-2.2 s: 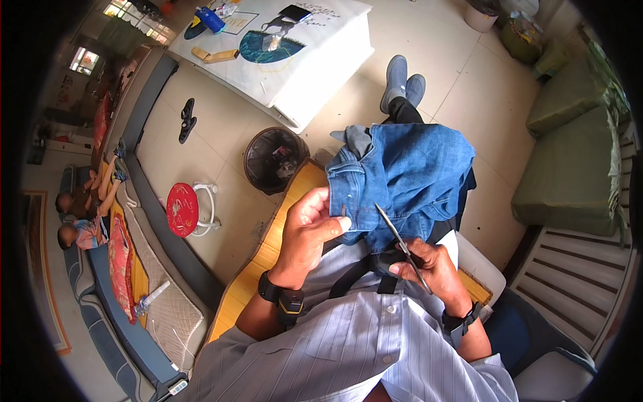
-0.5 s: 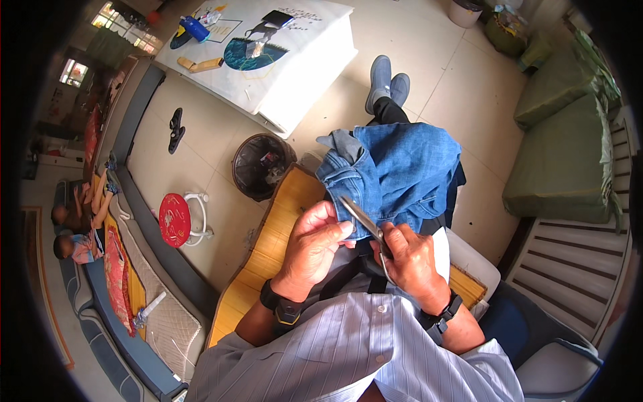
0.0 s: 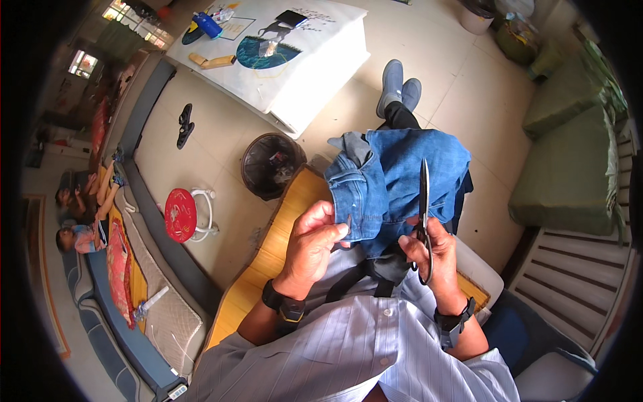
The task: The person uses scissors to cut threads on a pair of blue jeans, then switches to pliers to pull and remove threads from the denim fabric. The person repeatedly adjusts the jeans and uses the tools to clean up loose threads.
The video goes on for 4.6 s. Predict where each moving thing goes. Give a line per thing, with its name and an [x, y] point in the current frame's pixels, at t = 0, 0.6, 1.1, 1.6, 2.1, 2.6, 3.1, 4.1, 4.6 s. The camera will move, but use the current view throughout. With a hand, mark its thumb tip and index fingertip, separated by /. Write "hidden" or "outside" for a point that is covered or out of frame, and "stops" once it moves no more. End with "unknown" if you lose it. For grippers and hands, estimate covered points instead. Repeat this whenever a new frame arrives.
large black-handled scissors: [423, 219] [381, 239] [379, 236] [387, 241] [391, 220] [388, 226] [407, 237] [402, 177] [359, 151]
left hand: [343, 226]/[345, 216] [342, 224]/[344, 215] [346, 226]/[348, 216] [323, 180]/[326, 177] [348, 205]/[341, 201] [352, 214]/[348, 209] [309, 207]/[307, 200] [397, 230]/[395, 194] [337, 181]/[338, 168]
right hand: [401, 240]/[408, 225] [383, 256]/[393, 238] [381, 252]/[390, 237] [380, 254]/[389, 240] [389, 239]/[400, 220] [390, 245]/[400, 223] [391, 259]/[410, 252] [387, 200]/[391, 180] [395, 199]/[407, 174]

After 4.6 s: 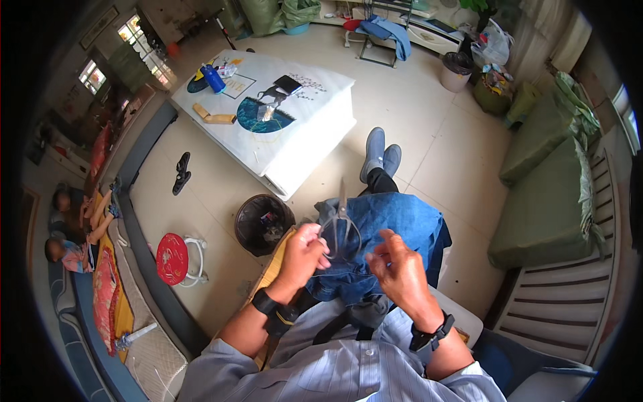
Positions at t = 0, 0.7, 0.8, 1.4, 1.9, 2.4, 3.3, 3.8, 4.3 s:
blue jeans: [380, 233] [380, 233] [380, 233] [380, 233] [380, 233] [389, 245] [384, 241] stops
large black-handled scissors: [342, 216] [260, 149] stops
left hand: [322, 241]/[324, 230] [264, 190]/[262, 185] [262, 188]/[258, 183] [256, 178]/[251, 175] [310, 222]/[310, 218] [322, 246]/[321, 233] [327, 250]/[323, 235] [330, 249]/[326, 232] [329, 274]/[329, 255]
right hand: [371, 257]/[381, 235] [422, 295]/[426, 288] [422, 294]/[426, 289] [420, 290]/[423, 284] [461, 263]/[466, 259] [562, 219]/[574, 212] [586, 230]/[588, 234] [591, 220]/[592, 222] [521, 227]/[520, 218]

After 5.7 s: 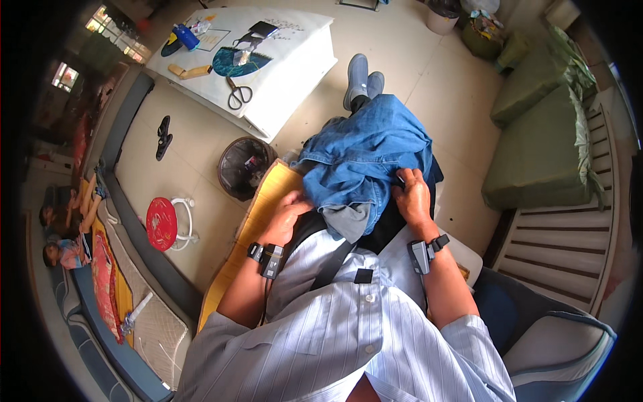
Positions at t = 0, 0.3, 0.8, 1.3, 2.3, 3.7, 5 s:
blue jeans: [364, 161] [367, 156] [398, 161] [464, 164] [393, 204] [391, 201] [368, 191]
small thread snips (pliers): [401, 178] [421, 174] [497, 180] [576, 167] [459, 181] hidden hidden
left hand: [309, 205]/[312, 196] [315, 180]/[317, 169] [325, 202]/[345, 176] [390, 209]/[397, 208] [329, 215]/[333, 182] [317, 207]/[326, 175] [285, 163]/[286, 126]
right hand: [397, 188]/[399, 174] [410, 179]/[413, 179] [482, 182]/[480, 178] [568, 156]/[564, 159] [450, 183]/[455, 179] [446, 219]/[447, 216] [454, 207]/[457, 199]

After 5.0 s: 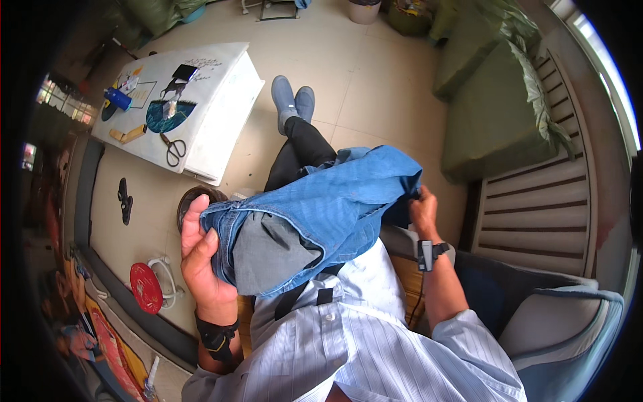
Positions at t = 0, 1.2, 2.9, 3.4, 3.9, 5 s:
blue jeans: [316, 216] [320, 202] [333, 203] [316, 203] [297, 216] [301, 213]
small thread snips (pliers): hidden hidden hidden hidden [319, 227] [334, 223]
left hand: [211, 235]/[205, 195] [234, 235]/[235, 216] [315, 228]/[320, 233] [292, 246]/[296, 226] [263, 274]/[261, 241] [281, 257]/[275, 231]
right hand: [413, 202]/[414, 193] [380, 179]/[364, 163] [386, 248]/[382, 243] [332, 250]/[328, 215] [308, 240]/[304, 235] [321, 243]/[311, 226]

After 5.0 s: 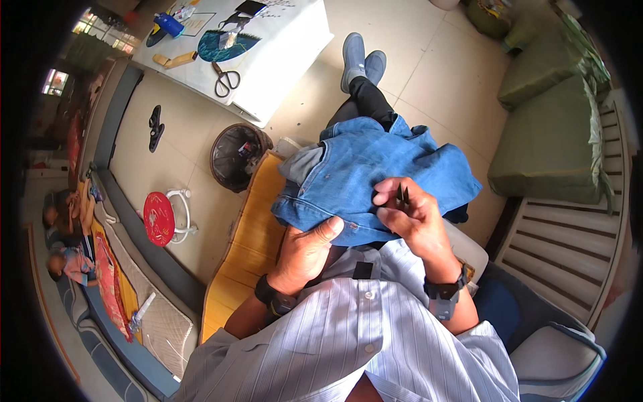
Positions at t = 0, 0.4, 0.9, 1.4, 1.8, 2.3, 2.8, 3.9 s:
small thread snips (pliers): [403, 197] [394, 229] [393, 242] [390, 249] [380, 237] [378, 234] [377, 234] [372, 237]
right hand: [382, 214]/[378, 194] [396, 240]/[379, 229] [389, 253]/[377, 244] [399, 254]/[379, 247] [379, 253]/[384, 229] [381, 249]/[385, 227] [382, 249]/[387, 229] [375, 253]/[381, 231]

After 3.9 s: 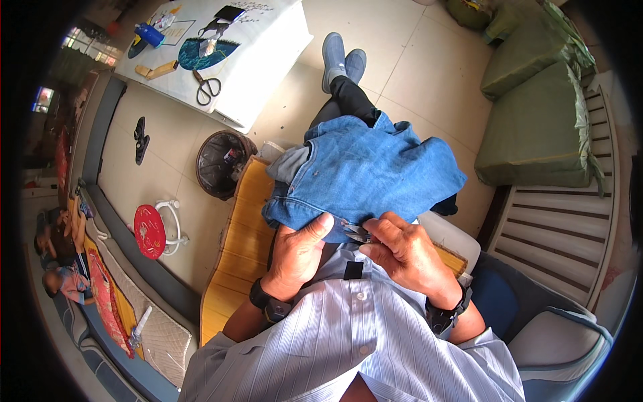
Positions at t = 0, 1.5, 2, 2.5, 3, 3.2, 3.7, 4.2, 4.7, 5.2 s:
small thread snips (pliers): [360, 235] [367, 230] [368, 232] [367, 231] [367, 229] [367, 229] [366, 228] [368, 228] [384, 224] [374, 227]

